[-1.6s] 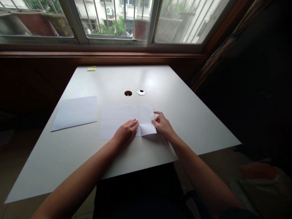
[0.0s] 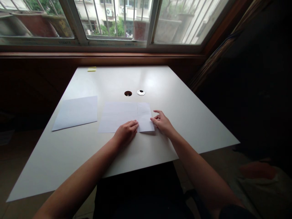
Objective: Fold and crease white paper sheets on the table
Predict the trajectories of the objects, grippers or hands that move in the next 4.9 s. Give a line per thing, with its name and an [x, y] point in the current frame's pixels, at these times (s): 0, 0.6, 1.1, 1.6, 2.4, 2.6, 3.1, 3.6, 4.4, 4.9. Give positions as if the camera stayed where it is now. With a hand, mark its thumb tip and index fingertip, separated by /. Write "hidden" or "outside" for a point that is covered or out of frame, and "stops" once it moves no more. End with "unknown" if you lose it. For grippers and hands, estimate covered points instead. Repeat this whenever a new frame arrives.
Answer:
narrow white paper strip: [145, 117] [147, 116] [144, 117] [146, 116] [147, 115] [147, 115] [147, 115] [155, 114] [152, 111] [146, 108]
left hand: [137, 128]/[140, 126] [137, 128]/[139, 122] [136, 127]/[139, 125] [137, 130]/[141, 127] [137, 131]/[140, 125] [136, 131]/[141, 126] [137, 131]/[141, 127] [135, 131]/[140, 126] [133, 127]/[134, 119] [132, 127]/[136, 120]
right hand: [151, 119]/[153, 112] [152, 121]/[151, 114] [151, 121]/[151, 113] [152, 121]/[151, 114] [153, 121]/[152, 114] [153, 120]/[152, 114] [152, 121]/[152, 114] [161, 121]/[161, 115] [148, 115]/[146, 115] [139, 114]/[140, 115]

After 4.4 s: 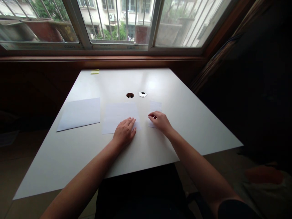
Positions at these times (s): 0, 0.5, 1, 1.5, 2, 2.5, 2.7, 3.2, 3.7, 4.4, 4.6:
large white paper sheet: [120, 117] [122, 119] [125, 119] [125, 118] [128, 125] [125, 120] [125, 120] [123, 122] stops
narrow white paper strip: [155, 114] [149, 113] stops
left hand: [135, 128]/[137, 120] [135, 128]/[138, 121] [129, 121]/[132, 116] [109, 111]/[100, 104] [111, 112]/[105, 104] [107, 108]/[104, 107] [107, 108]/[104, 106] [111, 110]/[109, 110] stops
right hand: [150, 117]/[148, 117] [142, 115]/[142, 117] [141, 114]/[141, 114] [142, 113]/[143, 113] [143, 113]/[144, 113] [143, 112]/[143, 112] [142, 113]/[142, 114] [141, 114]/[141, 115] [141, 114]/[142, 115] [141, 116]/[142, 116] [141, 117]/[142, 116]

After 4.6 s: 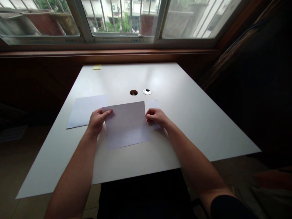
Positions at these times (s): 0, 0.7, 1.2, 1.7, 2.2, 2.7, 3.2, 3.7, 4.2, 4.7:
large white paper sheet: [126, 124] [127, 125] [122, 125] [121, 125] [122, 126] [124, 131] stops
left hand: [112, 111]/[111, 111] [113, 112]/[111, 112] [109, 110]/[108, 109] [109, 111]/[108, 110] [109, 110]/[109, 109] [136, 126]/[139, 116] [137, 127]/[137, 115] [137, 128]/[137, 116] [136, 128]/[138, 120] [136, 128]/[140, 120]
right hand: [146, 117]/[147, 117] [146, 117]/[147, 117] [147, 116]/[147, 116] [144, 119]/[143, 119] [143, 120]/[143, 120] [143, 123]/[143, 122] [143, 122]/[143, 122] [143, 122]/[143, 121] [146, 119]/[144, 119] [145, 124]/[141, 124]

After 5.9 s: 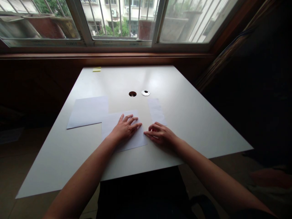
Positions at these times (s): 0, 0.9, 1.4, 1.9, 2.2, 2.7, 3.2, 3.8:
left hand: [137, 128]/[142, 125] [121, 114]/[121, 110] [120, 114]/[120, 110] [121, 115]/[122, 111] [121, 115]/[123, 110] [122, 114]/[121, 108] [125, 114]/[123, 107] [132, 121]/[133, 116]
right hand: [150, 137]/[144, 134] [136, 122]/[135, 111] [137, 113]/[138, 106] [137, 111]/[138, 106] [135, 113]/[135, 107] [140, 111]/[139, 105] [138, 114]/[135, 115] [136, 115]/[135, 118]

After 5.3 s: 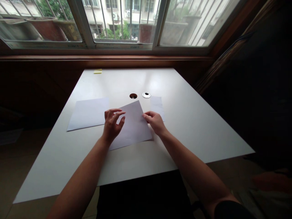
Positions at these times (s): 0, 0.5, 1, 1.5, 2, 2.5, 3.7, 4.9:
large white paper sheet: [130, 126] [138, 125] [140, 140] [132, 137] [134, 139] [139, 144] [142, 146] [141, 144]
left hand: [124, 117]/[125, 114] [116, 113]/[116, 110] [128, 121]/[127, 121] [124, 116]/[123, 114] [127, 120]/[129, 119] [130, 121]/[131, 121] [131, 122]/[132, 123] [129, 121]/[128, 123]
right hand: [144, 115]/[143, 117] [151, 112]/[150, 113] [141, 119]/[140, 120] [140, 118]/[139, 119] [137, 119]/[137, 121] [134, 120]/[135, 121] [136, 123]/[135, 123] [137, 121]/[137, 123]

